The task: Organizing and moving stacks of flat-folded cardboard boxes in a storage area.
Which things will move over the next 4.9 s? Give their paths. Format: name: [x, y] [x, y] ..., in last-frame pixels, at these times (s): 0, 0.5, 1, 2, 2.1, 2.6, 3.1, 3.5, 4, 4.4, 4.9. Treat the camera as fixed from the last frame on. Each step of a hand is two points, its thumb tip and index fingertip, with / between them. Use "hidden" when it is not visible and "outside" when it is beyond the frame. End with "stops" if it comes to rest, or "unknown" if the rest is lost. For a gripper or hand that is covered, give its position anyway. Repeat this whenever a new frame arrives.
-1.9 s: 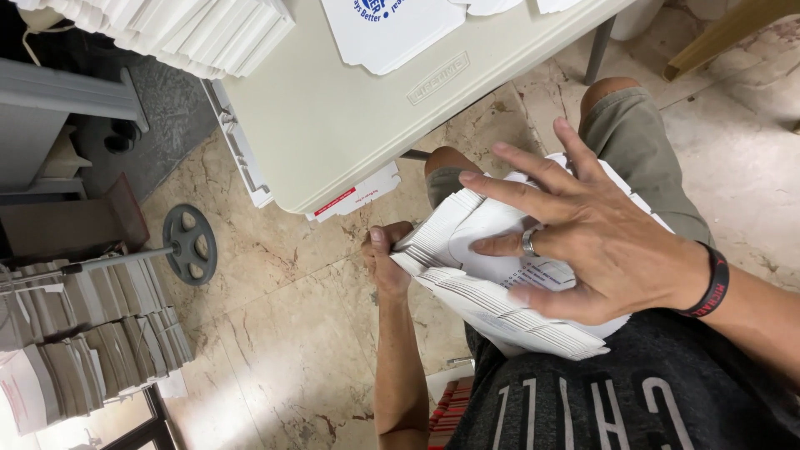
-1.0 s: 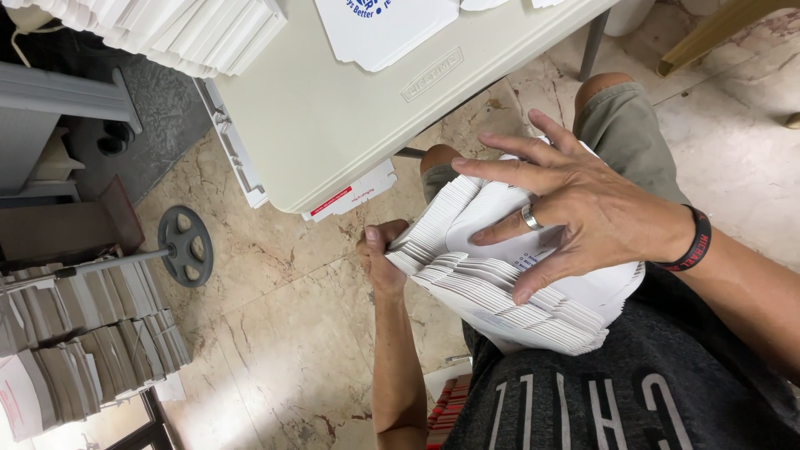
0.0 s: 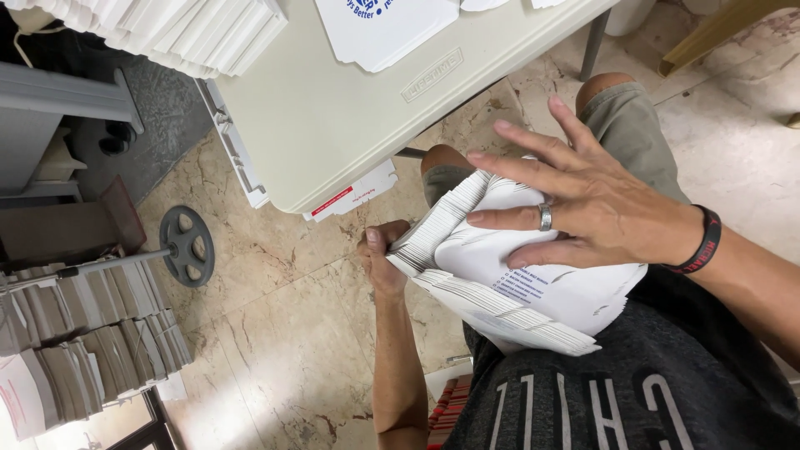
left hand: [370, 231]/[397, 256] [373, 232]/[410, 241] [373, 232]/[406, 251] [373, 230]/[395, 258] stops
right hand: [505, 263]/[470, 220] [523, 285]/[474, 216] [528, 286]/[476, 211] [508, 306]/[474, 249] [511, 305]/[475, 249] [517, 305]/[479, 250] [497, 255]/[457, 246] [506, 310]/[475, 252] [515, 299]/[477, 252] [496, 260]/[457, 246] [513, 278]/[469, 225]

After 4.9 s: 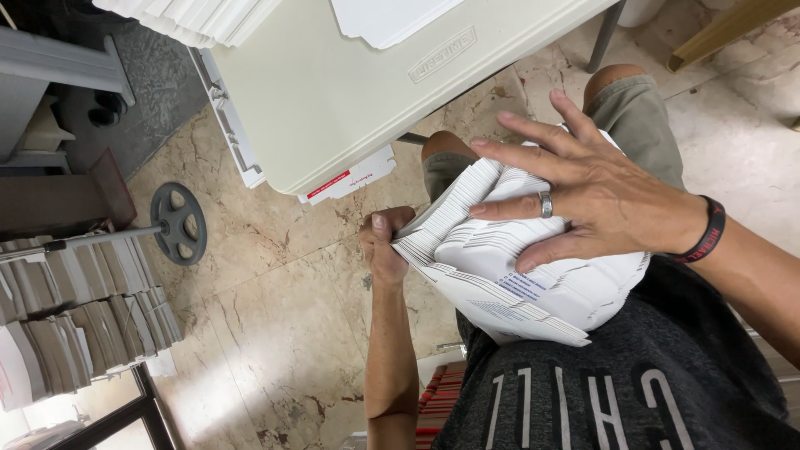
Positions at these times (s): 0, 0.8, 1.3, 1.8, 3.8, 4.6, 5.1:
stack of white flat burger boxes: [520, 247] [520, 245] [518, 240] [518, 238] [558, 161] [517, 188] [535, 189]
white flat burger box with blue logo: hidden hidden hidden hidden [406, 233] outside outside
left hand: [381, 218]/[392, 247] [379, 213]/[390, 244] [380, 210]/[389, 243] [381, 214]/[392, 245] [404, 205]/[368, 205] outside/[193, 46] [444, 197]/[417, 190]
right hand: [517, 268]/[475, 212] [507, 248]/[473, 207] [515, 261]/[471, 239] [514, 294]/[476, 242] [681, 126]/[654, 99] [645, 114]/[716, 57] [660, 110]/[690, 95]

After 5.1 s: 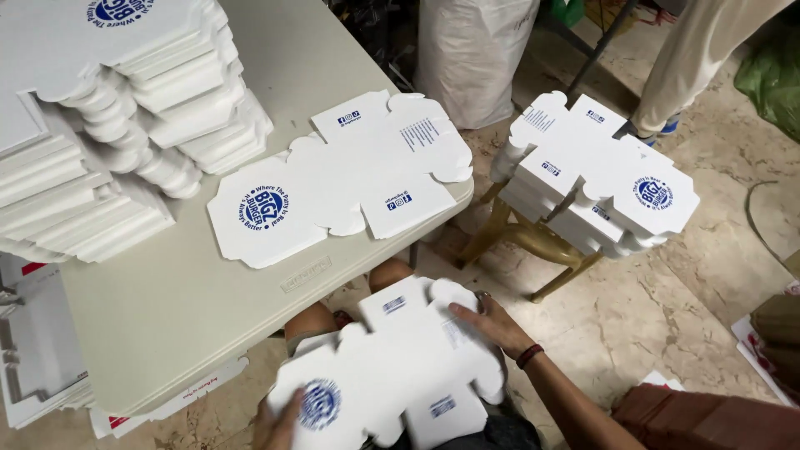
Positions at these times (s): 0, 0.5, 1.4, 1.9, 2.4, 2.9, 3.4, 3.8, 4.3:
stack of white flat burger boxes: [388, 369] [391, 387] [335, 174] [352, 172] [344, 182] [356, 284] [338, 250] [266, 180] [290, 212]
left hand: [309, 391]/[279, 389] [298, 417]/[281, 406] [202, 252]/[162, 222] [238, 188]/[208, 199] [232, 204]/[189, 205] [211, 292]/[179, 268] [181, 322]/[168, 284] [144, 293]/[92, 258] [181, 309]/[85, 294]
right hand: [450, 304]/[465, 293] [471, 333]/[473, 303] [447, 108]/[452, 84] [408, 105]/[446, 98] [409, 122]/[431, 116] [446, 261]/[451, 244] [443, 221]/[441, 165] [381, 147]/[379, 81] [395, 167]/[422, 84]

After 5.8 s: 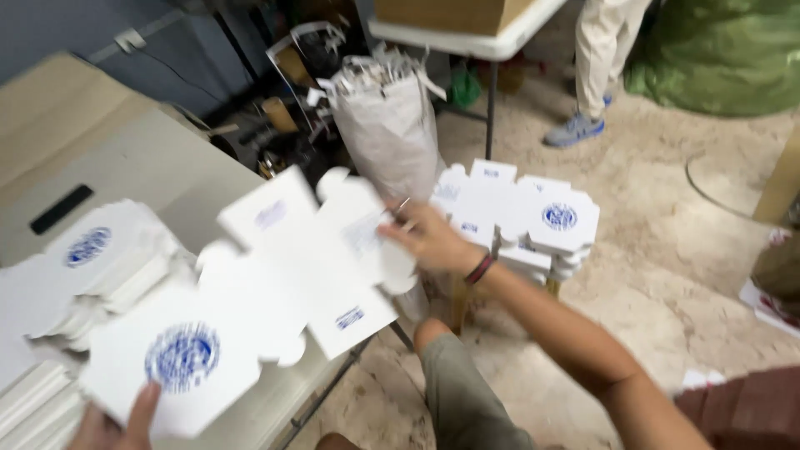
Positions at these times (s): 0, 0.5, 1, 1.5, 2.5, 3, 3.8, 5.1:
stack of white flat burger boxes: [262, 300] [503, 187] [509, 213] [509, 209] [511, 213] [399, 221] stops
stack of white flat burger boxes: [62, 300] [62, 300] [62, 300] [62, 300] [62, 300] [62, 300] [7, 317] outside
right hand: [382, 228]/[376, 210] [588, 189]/[592, 192] [584, 215]/[588, 219] [578, 216]/[587, 231] [579, 219]/[583, 227] unknown

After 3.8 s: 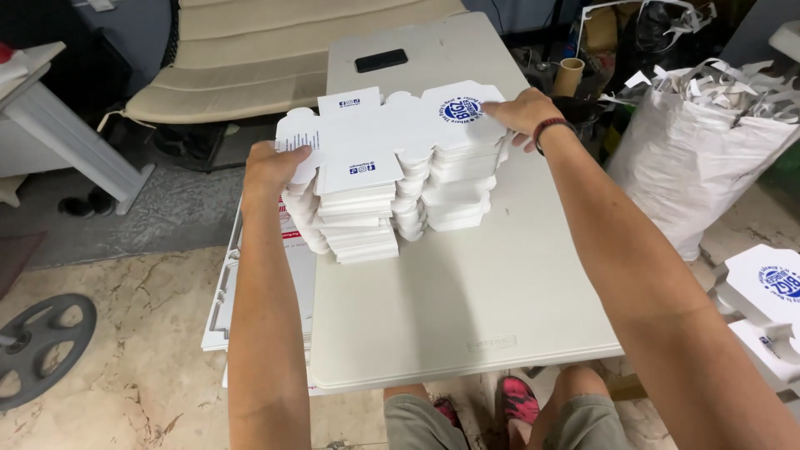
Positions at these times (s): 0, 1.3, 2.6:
stack of white flat burger boxes: [388, 135] [392, 124] [486, 269]
left hand: [312, 151]/[280, 151] [306, 152]/[277, 143] [412, 296]/[372, 238]
right hand: [485, 107]/[512, 118] [481, 70]/[481, 71] [598, 276]/[621, 224]

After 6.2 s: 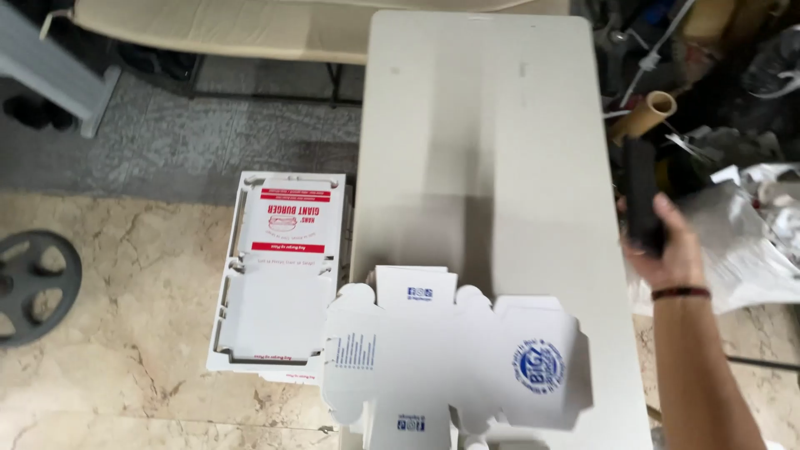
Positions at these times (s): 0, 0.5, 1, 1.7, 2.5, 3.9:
black smartphone: [641, 194] [639, 313] [611, 297] [583, 278] [583, 290] [583, 290]
right hand: [657, 198]/[639, 194] [625, 319]/[637, 308] [626, 297]/[613, 290] [560, 300]/[607, 277] outside outside

